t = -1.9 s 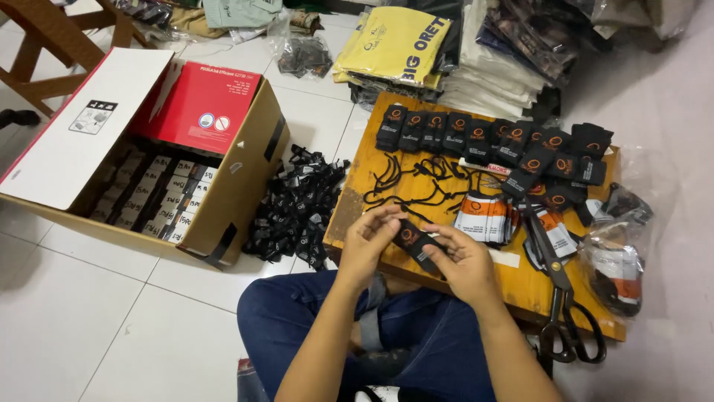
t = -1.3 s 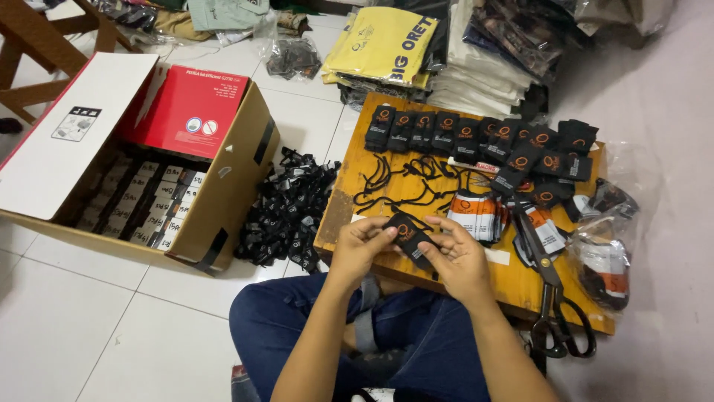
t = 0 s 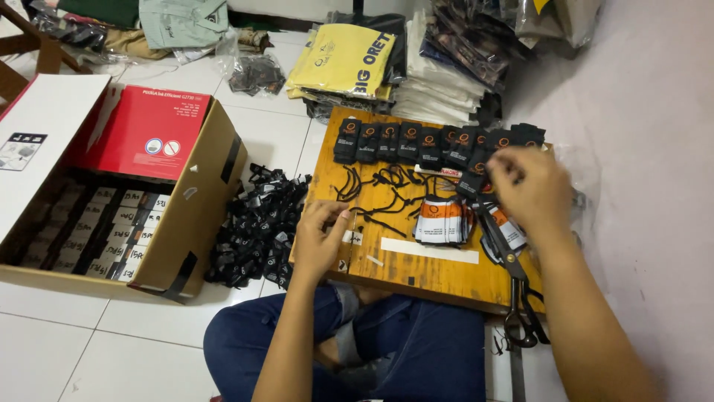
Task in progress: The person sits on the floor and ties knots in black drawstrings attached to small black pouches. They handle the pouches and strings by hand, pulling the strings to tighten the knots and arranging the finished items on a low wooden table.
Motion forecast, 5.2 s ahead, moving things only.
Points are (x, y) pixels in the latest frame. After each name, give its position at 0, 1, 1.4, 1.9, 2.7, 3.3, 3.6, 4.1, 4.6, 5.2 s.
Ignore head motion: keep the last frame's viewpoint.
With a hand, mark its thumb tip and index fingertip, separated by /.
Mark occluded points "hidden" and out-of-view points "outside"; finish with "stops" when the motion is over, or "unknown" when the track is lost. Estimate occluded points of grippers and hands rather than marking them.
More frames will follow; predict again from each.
stack of black labels: hidden hidden hidden hidden (509, 211) (401, 292) (399, 319) (381, 331) (386, 332) (399, 335)
second stack of orange and white labels: (505, 228) hidden hidden (479, 213) (485, 222) (484, 204) stops
left hand: (346, 212)/(347, 205) (342, 213)/(343, 208) (342, 214)/(343, 208) (340, 215)/(345, 213) (339, 218)/(343, 211) (384, 285)/(392, 269) (376, 286)/(387, 287) (337, 294)/(399, 293) (393, 321)/(405, 307) (405, 327)/(421, 326)
right hand: (490, 165)/(494, 158) (452, 231)/(451, 214) (482, 218)/(477, 209) (494, 210)/(492, 196) (503, 225)/(511, 211) (413, 303)/(410, 293) (387, 326)/(399, 306) (432, 319)/(425, 316) (392, 358)/(398, 332) (397, 401)/(399, 288)

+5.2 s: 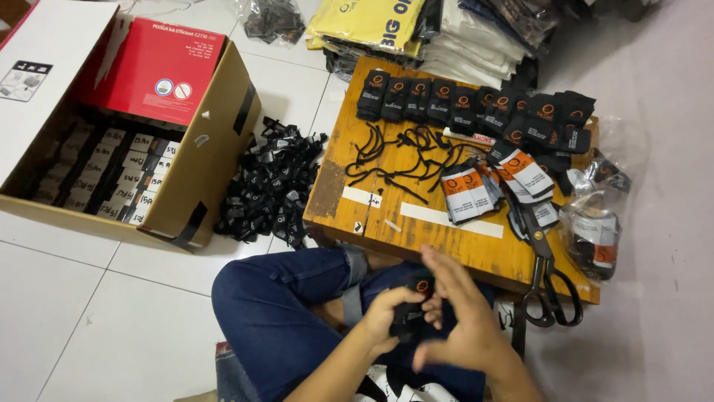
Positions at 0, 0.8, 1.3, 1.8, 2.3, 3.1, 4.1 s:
stack of black labels: (413, 304) (412, 295) stops
left hand: (420, 296)/(437, 298) (417, 282)/(417, 286) (405, 274)/(404, 279) (419, 288)/(410, 287) (412, 271)/(404, 282) (412, 273)/(400, 285) (411, 272)/(405, 273)
right hand: (411, 370)/(423, 256) (429, 285)/(436, 274) (451, 280)/(458, 255) (426, 288)/(427, 280) (426, 285)/(428, 273) (439, 270)/(433, 279) (435, 281)/(439, 275)

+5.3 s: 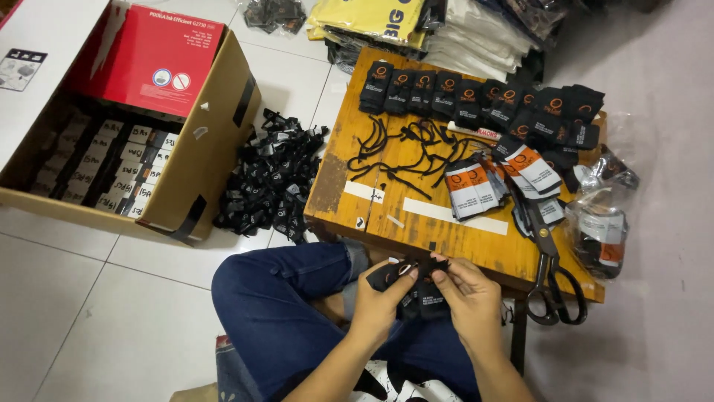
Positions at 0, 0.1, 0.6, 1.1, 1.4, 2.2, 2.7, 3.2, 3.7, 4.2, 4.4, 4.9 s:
stack of black labels: (419, 288) (417, 289) (418, 289) (415, 288) (415, 286) (419, 285) (416, 293) (417, 289) (432, 288) (423, 289) (421, 287) (508, 247)
small bunch of black, orange and white labels: hidden hidden hidden hidden hidden hidden hidden hidden hidden hidden (390, 276) (405, 239)
left hand: (415, 271)/(412, 277) (414, 272)/(411, 280) (412, 268)/(417, 275) (414, 272)/(406, 274) (403, 267)/(405, 277) (407, 269)/(414, 271) (411, 274)/(404, 276) (408, 272)/(409, 269) (400, 263)/(411, 260) (412, 275)/(411, 274) (412, 274)/(413, 279) (423, 239)/(423, 214)
right hand: (435, 275)/(435, 258) (430, 276)/(432, 254) (453, 271)/(452, 267) (424, 279)/(428, 253) (435, 271)/(436, 259) (448, 267)/(448, 252) (423, 282)/(422, 268) (422, 279)/(421, 259) (444, 275)/(447, 266) (424, 278)/(431, 247) (430, 277)/(430, 266) (507, 252)/(523, 226)

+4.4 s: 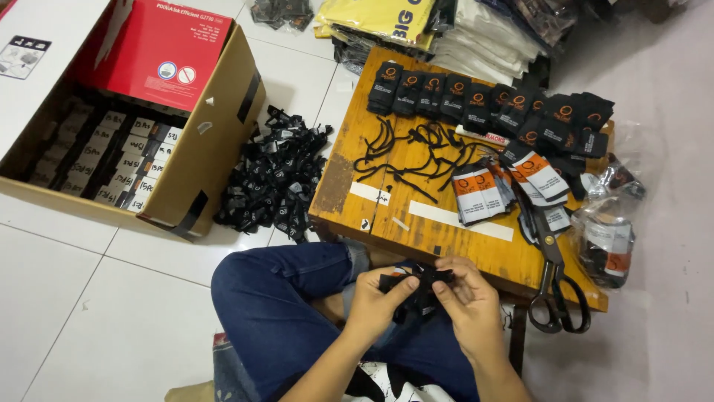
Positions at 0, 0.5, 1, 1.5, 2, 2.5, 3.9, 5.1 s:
stack of black labels: (426, 293) (517, 254) (520, 280) (438, 308) (405, 284) (391, 278) (395, 293) (385, 295)
small bunch of black, orange and white labels: (393, 279) (409, 243) (450, 218) (493, 192) stops
left hand: (417, 278)/(418, 283) (431, 244)/(431, 218) (550, 213)/(562, 155) (437, 281)/(445, 304) (421, 275)/(428, 266) (405, 259)/(414, 259) (418, 293)/(438, 275) (363, 260)/(380, 243)
right hand: (436, 282)/(436, 271) (514, 259)/(532, 234) (512, 273)/(539, 240) (434, 311)/(473, 249) (417, 298)/(432, 277) (411, 302)/(409, 299) (414, 314)/(419, 302) (401, 321)/(408, 292)

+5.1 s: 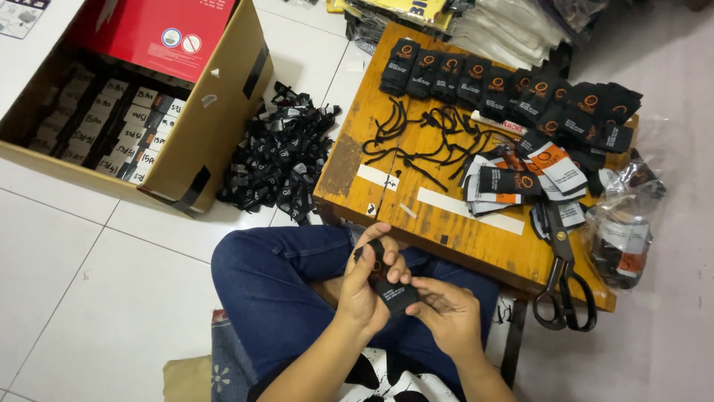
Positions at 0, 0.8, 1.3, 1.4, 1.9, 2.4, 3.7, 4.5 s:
stack of black labels: (388, 283) (379, 271) (388, 275) (399, 270) (391, 266) (397, 284) stops
left hand: (369, 246)/(387, 229) (357, 233)/(383, 231) (388, 259)/(401, 226) (402, 272)/(414, 222) (388, 240)/(407, 232) (361, 236)/(376, 228) (395, 250)/(416, 244) (401, 250)/(399, 241)
right hand: (404, 310)/(412, 281) (401, 295)/(407, 290) (410, 292)/(412, 281) (420, 289)/(420, 281) (412, 290)/(414, 294) (408, 307)/(417, 282) (413, 292)/(419, 288) (402, 302)/(414, 288)

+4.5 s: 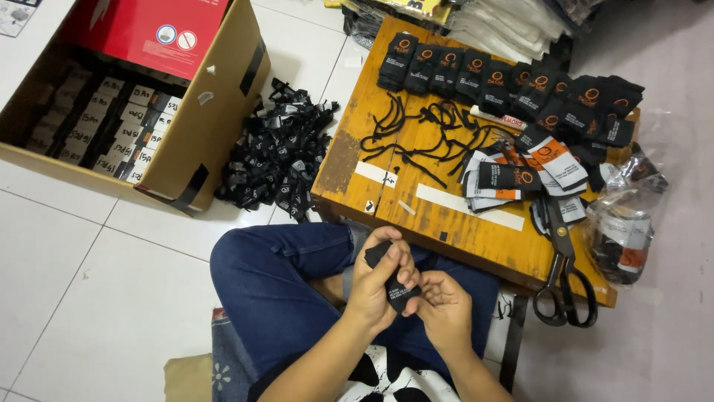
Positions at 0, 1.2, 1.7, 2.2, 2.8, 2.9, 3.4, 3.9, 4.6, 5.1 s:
stack of black labels: (393, 277) (400, 286) (444, 210) (427, 212) (417, 204) stops
black drawstring: (389, 146) (389, 146) (389, 146) (382, 141) (371, 138) (370, 139) (357, 140) (360, 135) (387, 131) (376, 133)
left hand: (399, 248)/(398, 238) (363, 244)/(390, 266) (378, 152)/(367, 145) (358, 143)/(358, 143) (344, 133)/(349, 135) (342, 131)/(349, 134) (326, 129)/(327, 125) (312, 135)/(310, 148) (353, 46)/(351, 53) (374, 61)/(372, 66)
right hand: (401, 300)/(413, 285) (405, 296)/(414, 290) (461, 228)/(466, 220) (439, 224)/(447, 216) (434, 212)/(441, 206) (436, 212)/(450, 188) (381, 139)/(374, 137) (367, 125)/(367, 128) (445, 126)/(447, 116) (444, 132)/(439, 125)

